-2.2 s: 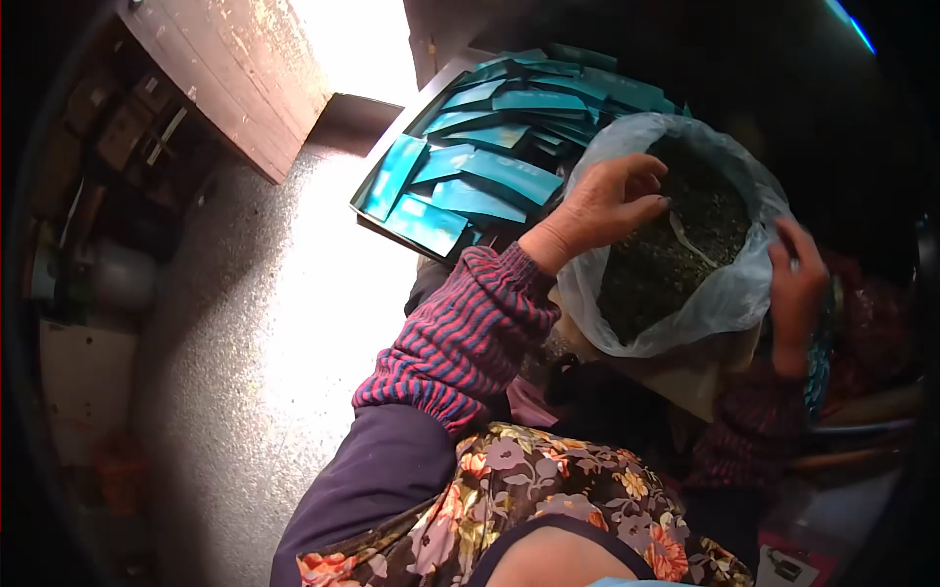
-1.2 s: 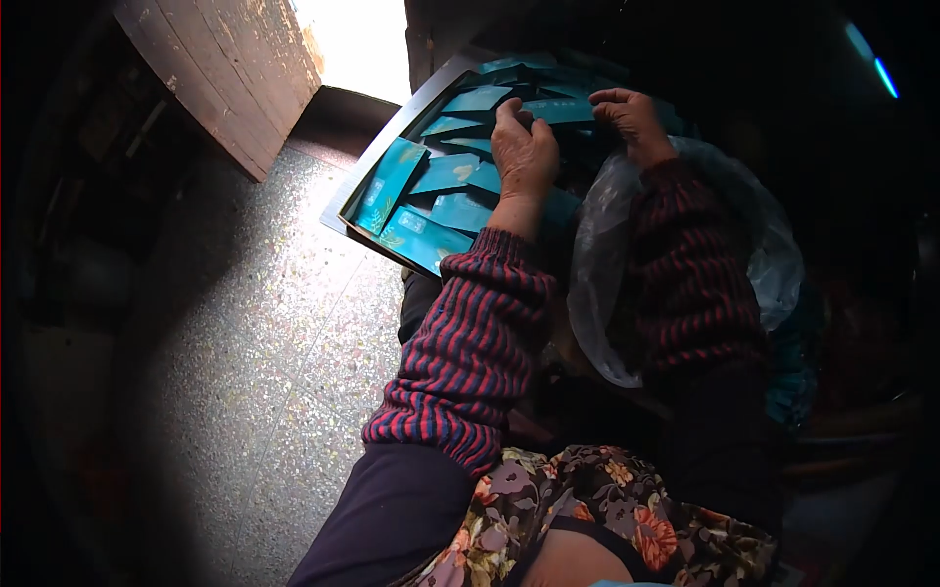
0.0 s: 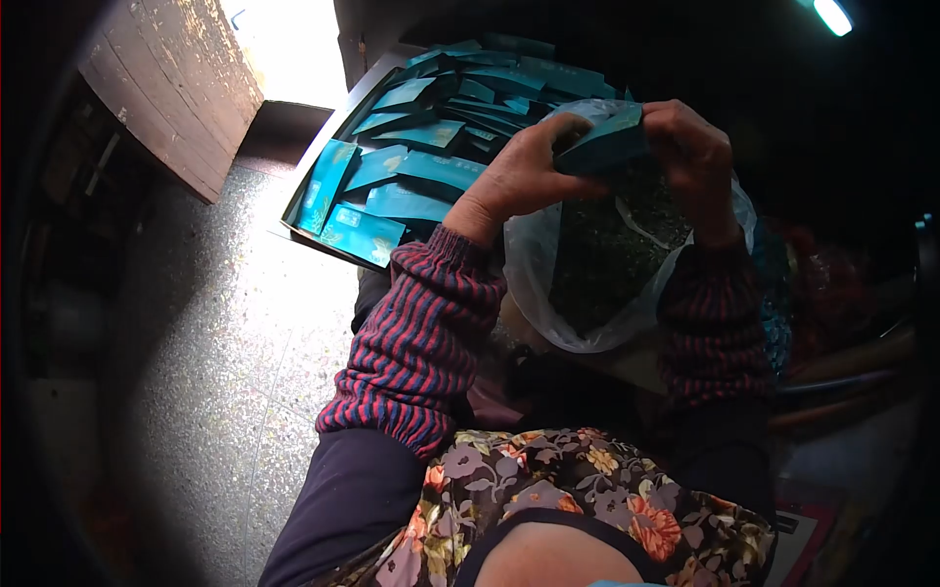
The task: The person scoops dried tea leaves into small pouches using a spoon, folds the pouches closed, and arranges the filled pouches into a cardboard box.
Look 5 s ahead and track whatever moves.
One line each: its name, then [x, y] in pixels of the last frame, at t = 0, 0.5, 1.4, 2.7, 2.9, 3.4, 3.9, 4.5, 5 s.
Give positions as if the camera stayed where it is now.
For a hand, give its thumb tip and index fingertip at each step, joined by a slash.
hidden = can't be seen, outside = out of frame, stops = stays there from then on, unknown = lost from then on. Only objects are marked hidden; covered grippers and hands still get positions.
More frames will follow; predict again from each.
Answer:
teal tea pouch: [598, 142] [605, 149] [578, 119] [584, 118] [581, 119] [585, 129] [607, 160] [611, 171] [613, 179]
clear plastic spoon: [634, 225] [634, 225] [631, 220] [624, 175] [634, 175] [622, 203] [685, 170] [648, 173] [639, 202]
left hand: [604, 196]/[592, 135] [602, 192]/[580, 126] [580, 164]/[553, 102] [582, 164]/[554, 103] [575, 160]/[553, 106] [579, 171]/[559, 117] [589, 201]/[579, 142] [595, 206]/[579, 151] [596, 210]/[581, 162]
right hand: [649, 132]/[640, 121] [633, 181]/[619, 165] [661, 230]/[658, 228] [640, 178]/[639, 182] [645, 174]/[650, 181] [626, 195]/[623, 200] [699, 171]/[689, 170] [654, 175]/[648, 168] [653, 191]/[652, 189]

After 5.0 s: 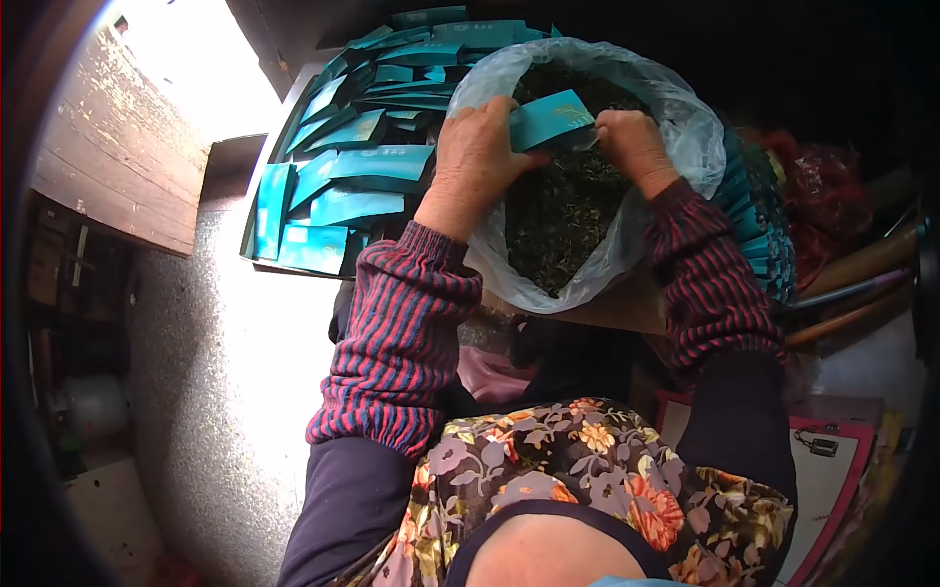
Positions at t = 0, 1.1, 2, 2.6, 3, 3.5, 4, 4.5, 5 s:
clear plastic spoon: [590, 139] [606, 114] [598, 162] [602, 138] [613, 99] [590, 105] [606, 128] [578, 149] [628, 100]
right hand: [605, 125]/[603, 123] [621, 101]/[609, 107] [607, 147]/[607, 152] [618, 130]/[604, 132] [638, 94]/[622, 96] [607, 104]/[597, 94] [624, 117]/[617, 118] [597, 140]/[581, 142] [655, 95]/[636, 90]

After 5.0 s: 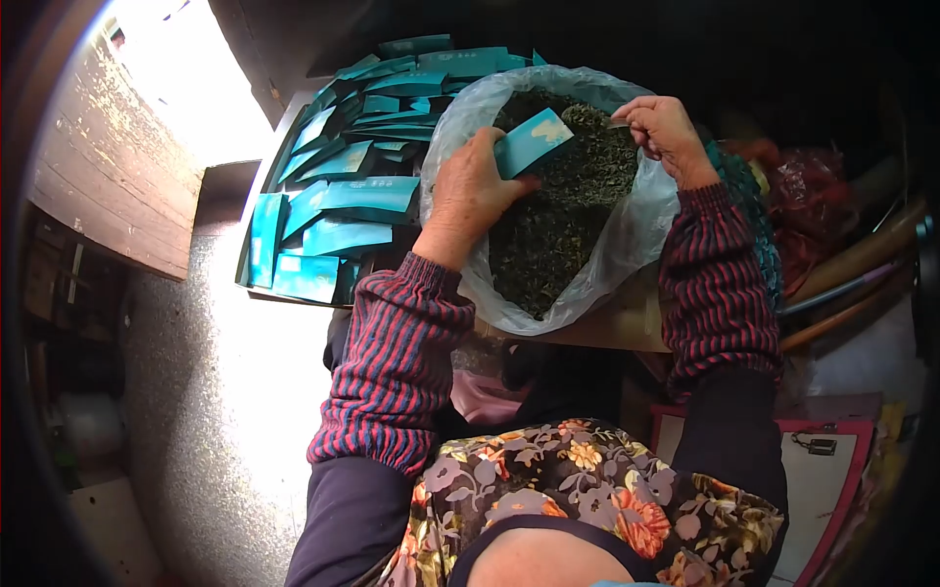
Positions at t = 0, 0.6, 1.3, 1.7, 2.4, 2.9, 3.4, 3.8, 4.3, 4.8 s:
teal tea pouch: [530, 142] [531, 138] [536, 136] [534, 136] [531, 134] [538, 107] [543, 109] [539, 150] [529, 140] [531, 140]
clear plastic spoon: [607, 125] [578, 116] [575, 114] [595, 103] [587, 191] stops
left hand: [532, 184]/[499, 135] [536, 182]/[503, 131] [545, 181]/[508, 130] [546, 180]/[509, 128] [540, 178]/[502, 124] [535, 145]/[495, 114] [537, 151]/[503, 121] [554, 208]/[553, 151] [556, 195]/[543, 164] [557, 186]/[540, 154]
right hand: [633, 118]/[615, 114] [592, 103]/[579, 102] [592, 118]/[586, 111] [624, 109]/[615, 97] [563, 125]/[560, 118] [588, 87]/[580, 87] [590, 97]/[586, 93] [587, 145]/[584, 138] [562, 143]/[542, 108] [560, 149]/[546, 119]

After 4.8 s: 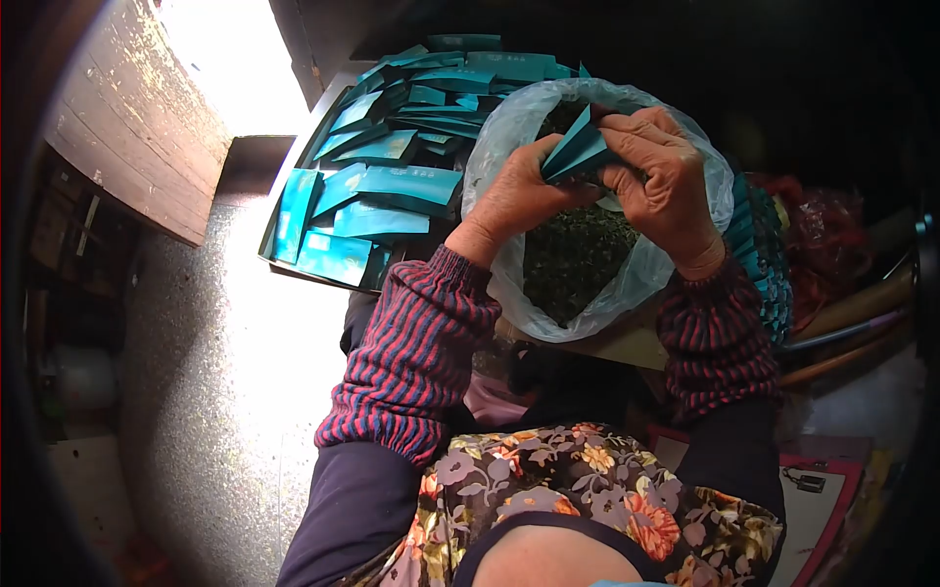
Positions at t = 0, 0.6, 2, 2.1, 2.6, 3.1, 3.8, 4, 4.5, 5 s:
teal tea pouch: [580, 151] [592, 149] [726, 177] [724, 179] [722, 180] hidden hidden hidden hidden hidden
teal tea pouch: hidden hidden hidden hidden hidden hidden [455, 85] [456, 85] [468, 79] [507, 73]
left hand: [598, 198]/[585, 165] [591, 196]/[588, 184] [587, 201]/[578, 164] [587, 202]/[578, 165] [588, 207]/[580, 171] [576, 183]/[571, 152] [396, 85]/[371, 76] [406, 87]/[381, 77] [421, 85]/[392, 76] [477, 103]/[415, 70]
right hand: [610, 164]/[601, 134] [640, 135]/[629, 121] [740, 180]/[738, 180] [739, 183]/[736, 182] [738, 189]/[735, 185] [736, 157]/[739, 138] [487, 93]/[479, 88] [491, 92]/[486, 92] [506, 77]/[512, 77] [585, 58]/[577, 60]

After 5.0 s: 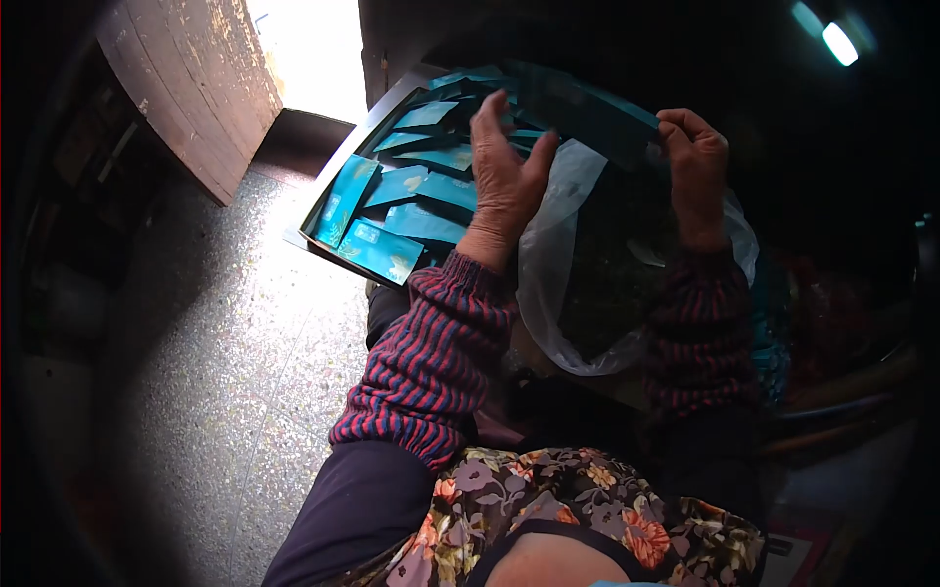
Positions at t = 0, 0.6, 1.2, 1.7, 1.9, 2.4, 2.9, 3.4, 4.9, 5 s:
clear plastic spoon: [648, 257] [648, 257] [648, 257] [648, 257] [648, 254] [625, 233] [619, 227] [652, 224] [636, 244] [627, 246]
teal tea pouch: [587, 116] [614, 168] [608, 180] [609, 176] [604, 169] [598, 162] [589, 154] [598, 182] [611, 208] [611, 208]
left hand: [555, 137]/[505, 91] [595, 206]/[583, 142] [597, 212]/[591, 151] [599, 218]/[589, 158] [597, 211]/[585, 157] [593, 201]/[579, 151] [586, 193]/[568, 147] [582, 211]/[578, 159] [590, 230]/[587, 189] [589, 230]/[587, 188]
right hand: [658, 119]/[652, 120] [652, 144]/[647, 145] [635, 183]/[619, 174] [675, 211]/[666, 202] [676, 262]/[683, 256] [643, 230]/[637, 226] [628, 209]/[624, 207] [669, 219]/[658, 219] [654, 233]/[650, 229] [636, 231]/[633, 229]

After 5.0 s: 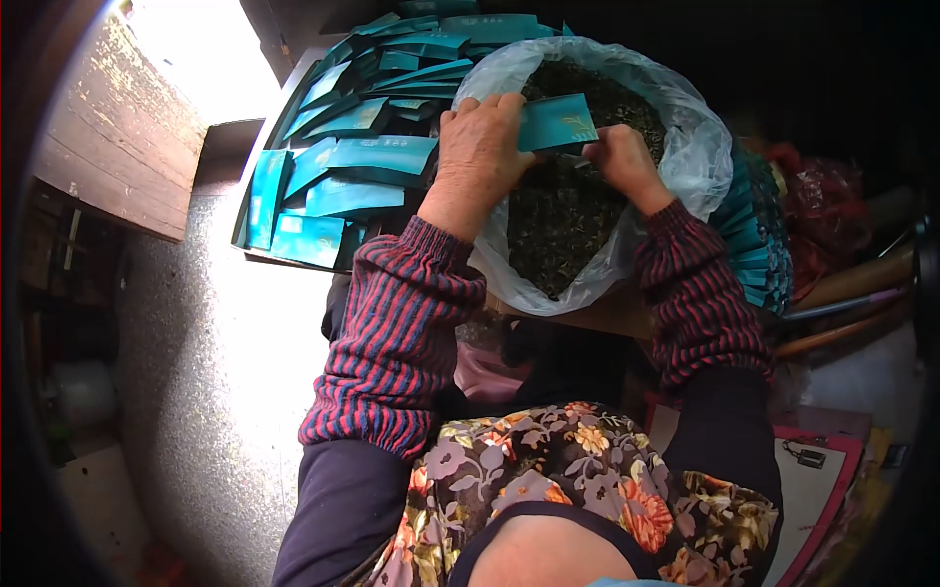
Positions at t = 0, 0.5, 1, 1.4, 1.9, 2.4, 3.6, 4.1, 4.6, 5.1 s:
clear plastic spoon: [586, 163] [612, 136] [615, 128] [602, 120] [594, 137] [588, 151] [637, 107] [585, 150] [621, 131] [622, 108]
teal tea pouch: [551, 123] [550, 118] [553, 121] [555, 123] [552, 119] [552, 116] [581, 123] [572, 116] stops
left hand: [533, 154]/[517, 108] [534, 153]/[516, 101] [537, 154]/[518, 107] [537, 156]/[520, 106] [538, 154]/[517, 104] [540, 151]/[517, 104] [575, 165]/[551, 114] [568, 157]/[540, 106] [564, 160]/[537, 103] [568, 159]/[544, 108]
right hand: [592, 144]/[589, 143] [630, 129]/[618, 128] [634, 117]/[622, 118] [612, 118]/[604, 112] [600, 125]/[595, 124] [601, 141]/[589, 143] [660, 109]/[651, 99] [595, 138]/[590, 140] [641, 122]/[629, 122] [644, 98]/[632, 98]

